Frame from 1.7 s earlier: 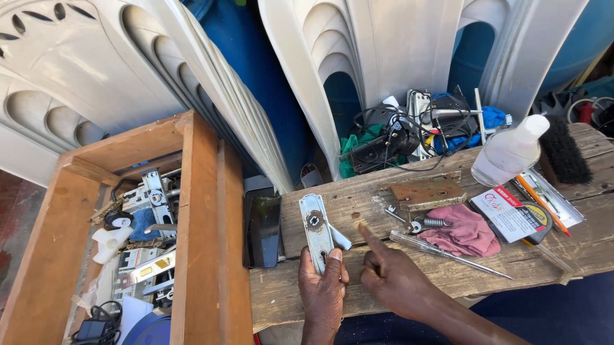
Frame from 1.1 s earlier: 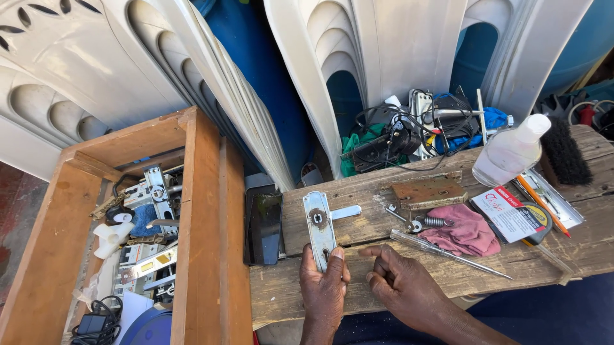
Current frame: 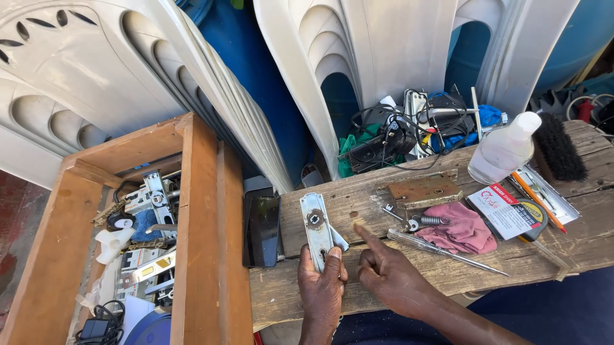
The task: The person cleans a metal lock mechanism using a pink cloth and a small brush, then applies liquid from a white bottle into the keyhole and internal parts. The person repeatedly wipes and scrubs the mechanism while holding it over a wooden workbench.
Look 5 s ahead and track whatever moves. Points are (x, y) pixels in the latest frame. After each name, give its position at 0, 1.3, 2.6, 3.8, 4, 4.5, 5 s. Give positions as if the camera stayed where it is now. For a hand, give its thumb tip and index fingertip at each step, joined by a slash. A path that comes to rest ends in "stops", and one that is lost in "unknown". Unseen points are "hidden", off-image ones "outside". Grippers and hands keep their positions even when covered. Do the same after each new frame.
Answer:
metal door handle with backplate: (319, 232) (322, 231) (356, 249) (342, 253) (342, 253) (344, 253) (349, 248)
translucent bottle with white cap: (503, 151) (512, 137) (411, 247) (405, 237) (398, 236) (387, 243) (386, 236)
left hand: (336, 249)/(335, 248) (346, 255)/(336, 239) (359, 248)/(375, 234) (344, 246)/(359, 236) (344, 248)/(358, 235) (345, 242)/(368, 242) (349, 238)/(359, 230)
right hand: (362, 271)/(355, 224) (484, 150)/(516, 140) (409, 266)/(406, 215) (398, 241)/(402, 209) (392, 237)/(392, 206) (371, 239)/(372, 219) (369, 230)/(376, 226)

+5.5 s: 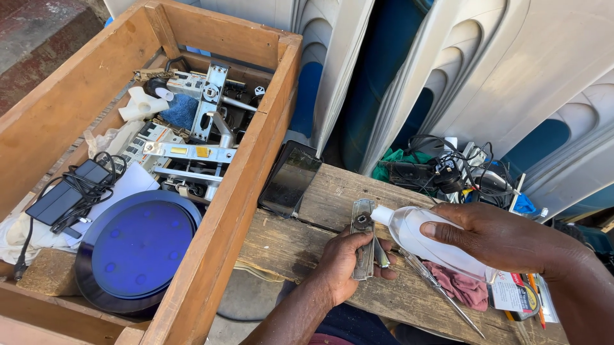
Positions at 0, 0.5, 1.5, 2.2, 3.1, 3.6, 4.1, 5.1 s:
metal door handle with backplate: (363, 239) (362, 239) (376, 237) (377, 245) (376, 245) (382, 249) stops
translucent bottle with white cap: (432, 241) (430, 243) (450, 242) (458, 247) (459, 251) (458, 249) (462, 249) (452, 256)
left hand: (370, 230)/(378, 226) (370, 230)/(383, 232) (383, 241)/(366, 210) (384, 240)/(398, 240) (384, 239)/(396, 231) (383, 247)/(393, 233) (393, 253)/(392, 241) (400, 256)/(354, 222)
right hand: (425, 227)/(412, 222) (423, 230)/(409, 223) (446, 225)/(432, 213) (456, 231)/(444, 214) (450, 232)/(442, 220) (451, 231)/(447, 209) (460, 230)/(452, 206) (449, 236)/(426, 221)

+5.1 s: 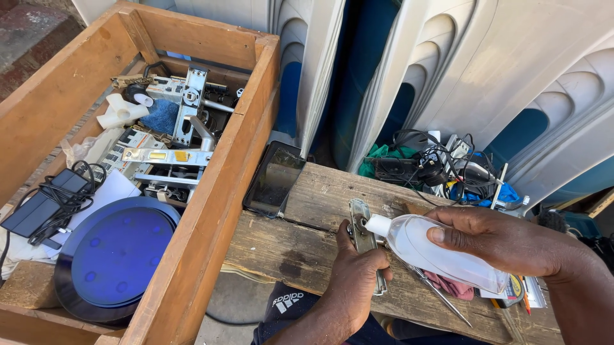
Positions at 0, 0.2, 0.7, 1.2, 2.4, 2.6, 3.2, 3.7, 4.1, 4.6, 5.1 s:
metal door handle with backplate: (366, 244) (369, 245) (374, 247) (374, 248) (339, 233) (328, 232) (335, 235) (336, 235) (333, 229) stops
translucent bottle with white cap: (436, 251) (435, 249) (449, 247) (463, 250) (445, 198) (412, 184) (401, 189) (415, 181) stops
left hand: (384, 254)/(341, 221) (386, 258)/(354, 216) (391, 259)/(384, 226) (385, 254)/(383, 241) (351, 236)/(350, 224) (343, 235)/(342, 225) (353, 241)/(350, 219) (352, 244)/(329, 197) (350, 246)/(323, 194) (349, 246)/(324, 193) (346, 251)/(331, 201)
right hand: (430, 232)/(410, 217) (429, 230)/(406, 220) (445, 227)/(436, 209) (460, 230)/(443, 210) (431, 212)/(451, 192) (402, 198)/(420, 178) (387, 205)/(421, 165) (360, 257)/(357, 240) (373, 246)/(371, 227) (355, 244)/(357, 240) (371, 233)/(369, 247)

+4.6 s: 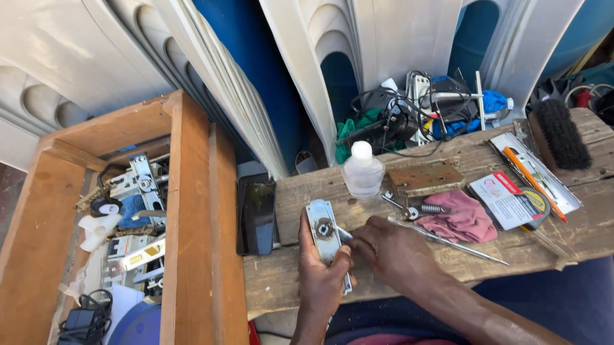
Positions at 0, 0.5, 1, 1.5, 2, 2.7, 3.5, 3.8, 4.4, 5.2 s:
left hand: (347, 252)/(302, 211) (347, 257)/(314, 213) (343, 252)/(321, 217) (344, 249)/(329, 222) stops
right hand: (356, 243)/(358, 237) (363, 228)/(369, 241) (361, 219)/(373, 222) (361, 230)/(372, 248) (351, 264)/(360, 268) (359, 251)/(364, 254) (358, 259)/(366, 265) (364, 256)/(373, 260) (379, 248)/(368, 207) (371, 278)/(351, 233)

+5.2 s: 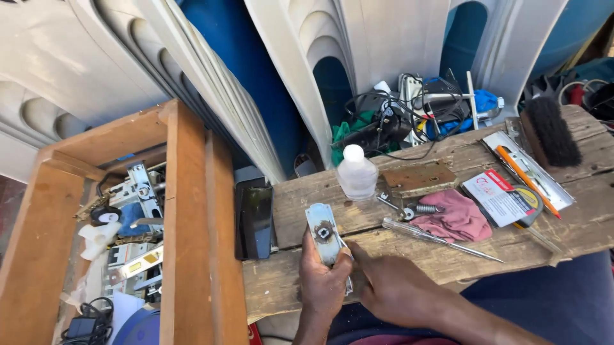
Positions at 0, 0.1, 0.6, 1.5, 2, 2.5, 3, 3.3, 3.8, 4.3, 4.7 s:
right hand: (369, 278)/(349, 234) (387, 295)/(359, 269) (377, 254)/(364, 204) (369, 291)/(356, 239) (369, 290)/(355, 236) (373, 283)/(351, 238) (376, 260)/(352, 212) (373, 268)/(353, 217) (366, 262)/(350, 208) (361, 272)/(339, 224) (357, 263)/(347, 208)

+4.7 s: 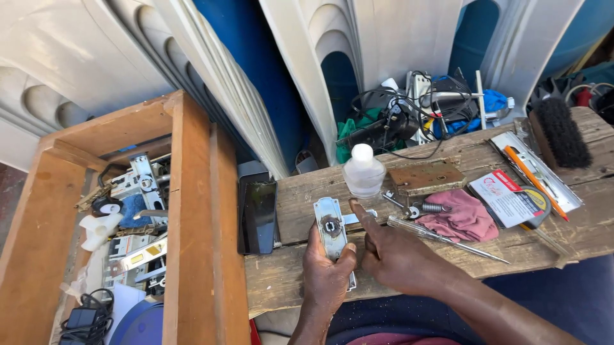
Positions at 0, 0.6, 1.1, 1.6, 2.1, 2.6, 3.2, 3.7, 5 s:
metal door handle with backplate: (334, 240) (341, 241) (343, 246) (345, 251) (340, 255) (326, 253) (327, 249) (327, 242) (334, 248)
left hand: (351, 247)/(336, 217) (354, 245)/(338, 212) (358, 262)/(324, 214) (365, 257)/(317, 229) (360, 273)/(325, 234) (350, 270)/(309, 239) (354, 281)/(327, 234) (354, 276)/(320, 229) (368, 283)/(338, 232)
right hand: (361, 259)/(351, 203) (367, 259)/(349, 210) (365, 239)/(358, 221) (370, 265)/(356, 259) (366, 249)/(364, 238) (353, 265)/(346, 244) (371, 236)/(364, 224) (357, 251)/(358, 247) (376, 234)/(373, 234)

